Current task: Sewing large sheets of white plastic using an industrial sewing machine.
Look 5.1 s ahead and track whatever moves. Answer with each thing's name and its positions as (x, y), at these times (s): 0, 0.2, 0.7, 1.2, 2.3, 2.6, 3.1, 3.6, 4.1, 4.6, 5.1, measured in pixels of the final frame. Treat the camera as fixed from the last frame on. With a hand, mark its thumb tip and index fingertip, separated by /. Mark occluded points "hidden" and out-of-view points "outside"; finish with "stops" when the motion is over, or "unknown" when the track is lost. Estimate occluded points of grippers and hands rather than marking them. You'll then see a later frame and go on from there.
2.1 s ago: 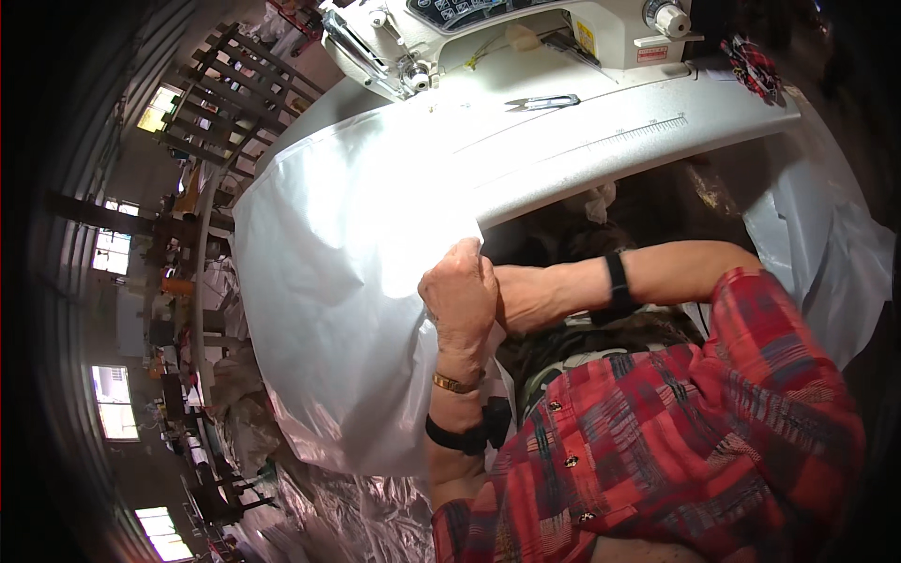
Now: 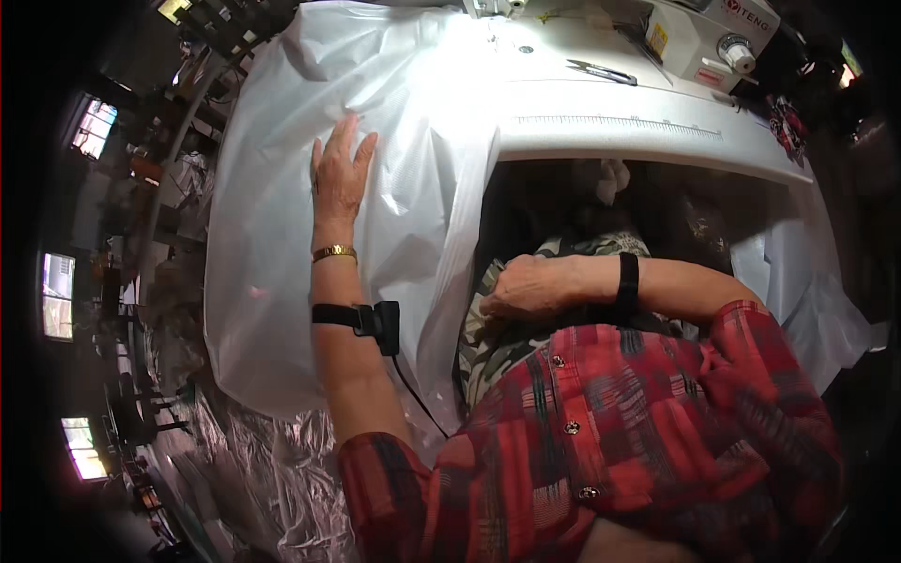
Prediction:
large white plastic sheet: (359, 211) (364, 209) (369, 210) (398, 207) (432, 200) (439, 202) (429, 205) (426, 212) (424, 215) (434, 196) (433, 190)
left hand: (375, 135)/(352, 116) (377, 136)/(353, 116) (376, 137)/(351, 117) (375, 139)/(352, 121) (515, 265)/(516, 266) (523, 266)/(515, 270) (528, 267)/(528, 267) (556, 268)/(552, 253) (532, 275)/(532, 261) (535, 273)/(531, 271) (495, 257)/(495, 259)
right hand: (508, 312)/(490, 310) (479, 256)/(478, 247) (486, 290)/(483, 282) (628, 277)/(615, 263) (617, 225)/(628, 224) (621, 237)/(626, 237) (609, 237)/(617, 237) (574, 287)/(547, 247) (584, 285)/(586, 288) (551, 310)/(549, 295) (542, 264)/(540, 222)

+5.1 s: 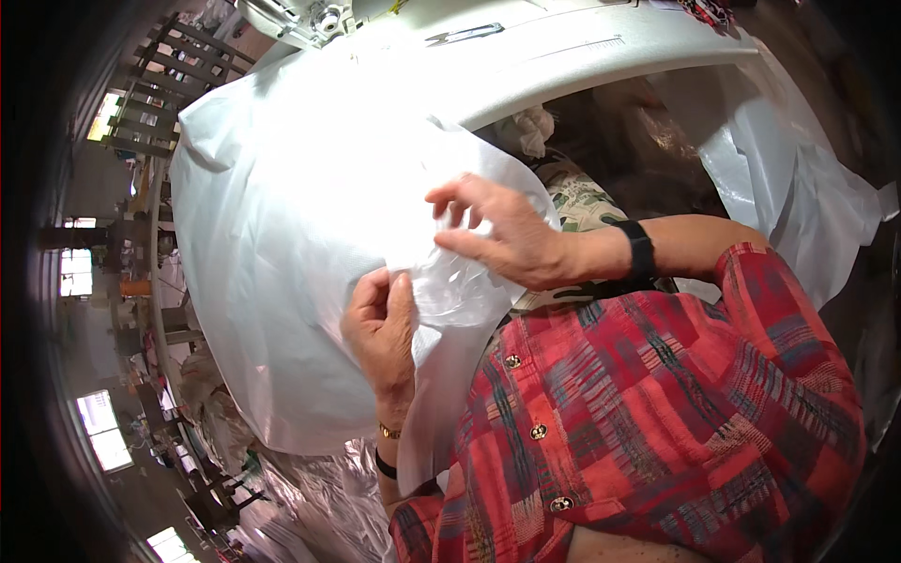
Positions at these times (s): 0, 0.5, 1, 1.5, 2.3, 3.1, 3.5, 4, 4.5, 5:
large white plastic sheet: (324, 239) (319, 250) (307, 249) (298, 243) (289, 261) (288, 300) (289, 294) (290, 235) (275, 228) (268, 237)
left hand: (405, 274)/(409, 275) (427, 269)/(428, 275) (437, 264)/(440, 270) (356, 290)/(360, 287) (402, 299)/(401, 288) (393, 277)/(388, 273) (379, 286)/(369, 267) (422, 269)/(423, 247) (392, 191)/(385, 205) (369, 89)/(366, 93)
right hand: (449, 265)/(434, 223) (490, 213)/(489, 193) (472, 292)/(475, 281) (417, 238)/(412, 221) (399, 216)/(392, 207) (394, 238)/(388, 224) (370, 179)/(368, 160) (357, 119)/(353, 89) (367, 121)/(376, 93) (377, 88)/(372, 85)

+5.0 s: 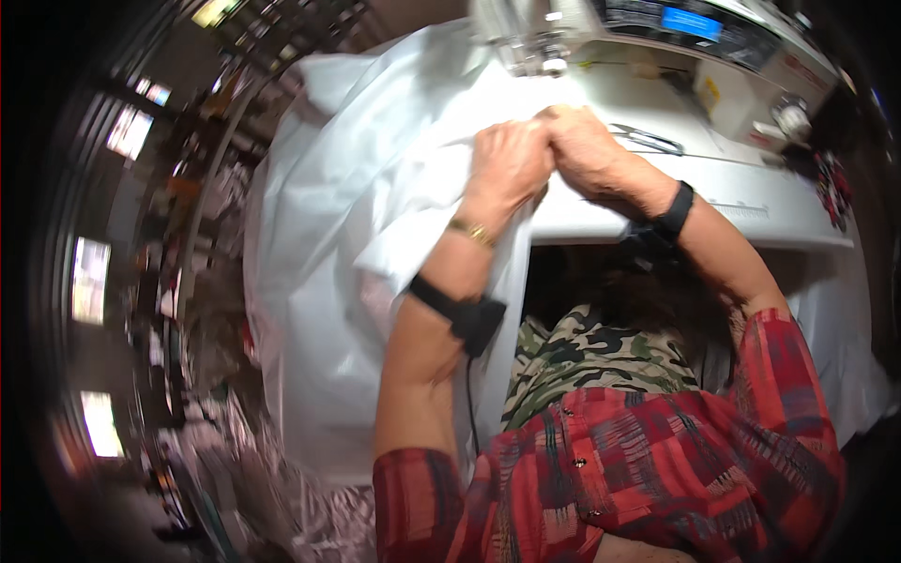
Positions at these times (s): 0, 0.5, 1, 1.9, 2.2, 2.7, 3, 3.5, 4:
large white plastic sheet: (380, 232) (380, 310) (393, 273) (450, 280) (475, 299) (455, 302) (449, 301) (444, 306) (439, 318)
left hand: (541, 147)/(534, 148) (464, 245)/(443, 220) (432, 243)/(416, 214) (414, 238)/(416, 214) (458, 253)/(442, 254) (541, 339)/(541, 332) (533, 330)/(535, 330) (535, 332)/(530, 346) (561, 343)/(558, 343)
right hand: (546, 148)/(541, 142) (566, 181)/(556, 158) (521, 343)/(497, 329) (515, 219)/(512, 222) (516, 382)/(520, 387) (552, 427)/(570, 410) (545, 432)/(559, 417) (626, 301)/(647, 294) (576, 375)/(586, 368)

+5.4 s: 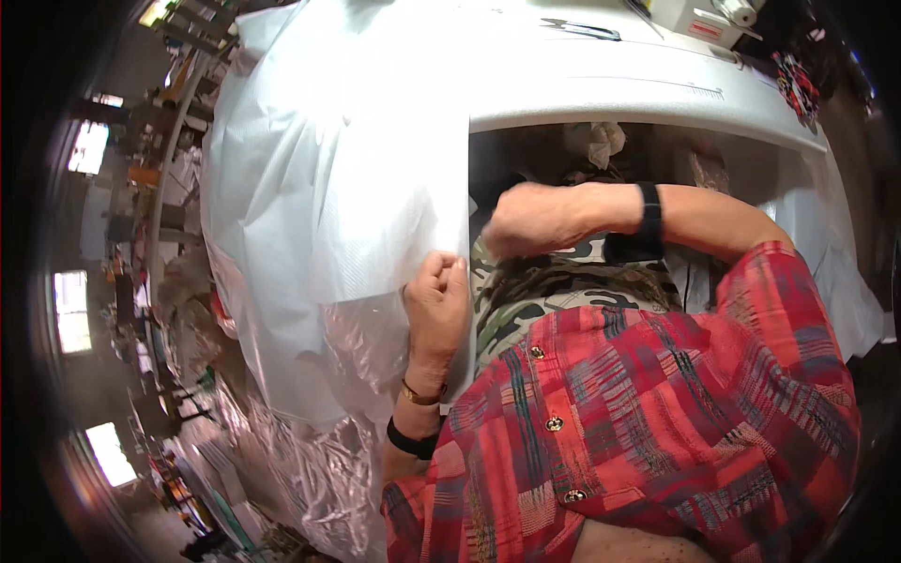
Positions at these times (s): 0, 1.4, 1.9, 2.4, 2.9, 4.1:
large white plastic sheet: (345, 211) (336, 209) (337, 180) (347, 153) (326, 143) (336, 111)
left hand: (463, 263)/(461, 266) (462, 263)/(462, 243) (456, 279)/(457, 256) (512, 262)/(503, 272) (486, 175)/(477, 182) (470, 69)/(466, 72)
right hand: (501, 261)/(508, 246) (471, 206)/(484, 164) (473, 118)/(473, 76) (471, 69)/(495, 39) (482, 84)/(480, 36) (492, 47)/(482, 38)

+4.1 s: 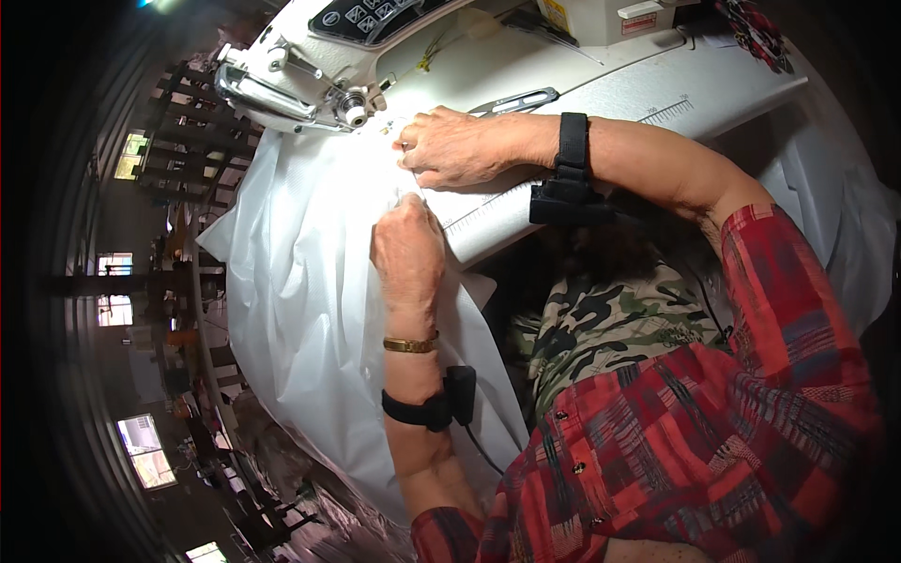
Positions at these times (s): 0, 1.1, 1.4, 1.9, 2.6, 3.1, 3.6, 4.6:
large white plastic sheet: (331, 296) (325, 308) (326, 303) (345, 313) (303, 325) (321, 303) (310, 308) (322, 305)
left hand: (418, 210)/(417, 210) (412, 210)/(369, 187) (406, 208)/(367, 186) (532, 288)/(518, 279) (398, 351)/(380, 350) (410, 211)/(403, 168) (384, 203)/(364, 176) (393, 173)/(388, 180)
right hand: (426, 176)/(416, 165) (434, 183)/(439, 175) (429, 186)/(435, 175) (429, 180)/(435, 172) (428, 182)/(430, 171) (428, 185)/(429, 173) (423, 184)/(426, 172) (417, 168)/(421, 157)

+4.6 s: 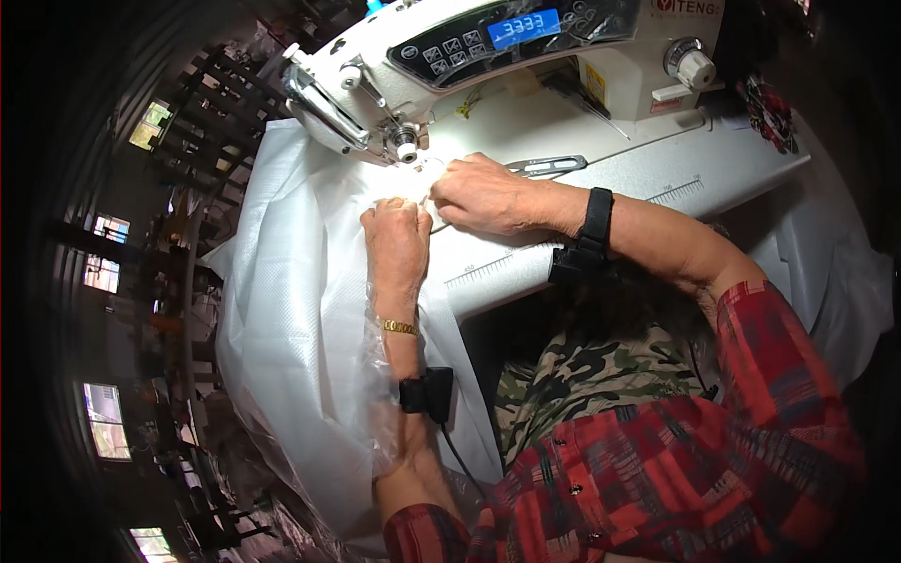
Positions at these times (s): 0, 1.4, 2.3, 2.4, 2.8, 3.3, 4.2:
large white plastic sheet: (324, 324) (339, 333) (369, 311) stops
left hand: (422, 210)/(415, 216) (430, 222)/(425, 228) (576, 351)/(560, 329) (575, 387)/(565, 375) (548, 398)/(544, 392) (548, 394)/(548, 379) (549, 401)/(552, 386)
right hand: (446, 211)/(450, 200) (433, 150)/(437, 150) (458, 124)/(457, 122) (458, 122)/(458, 117) (470, 144)/(465, 126) (469, 159)/(460, 132) (481, 198)/(474, 181)

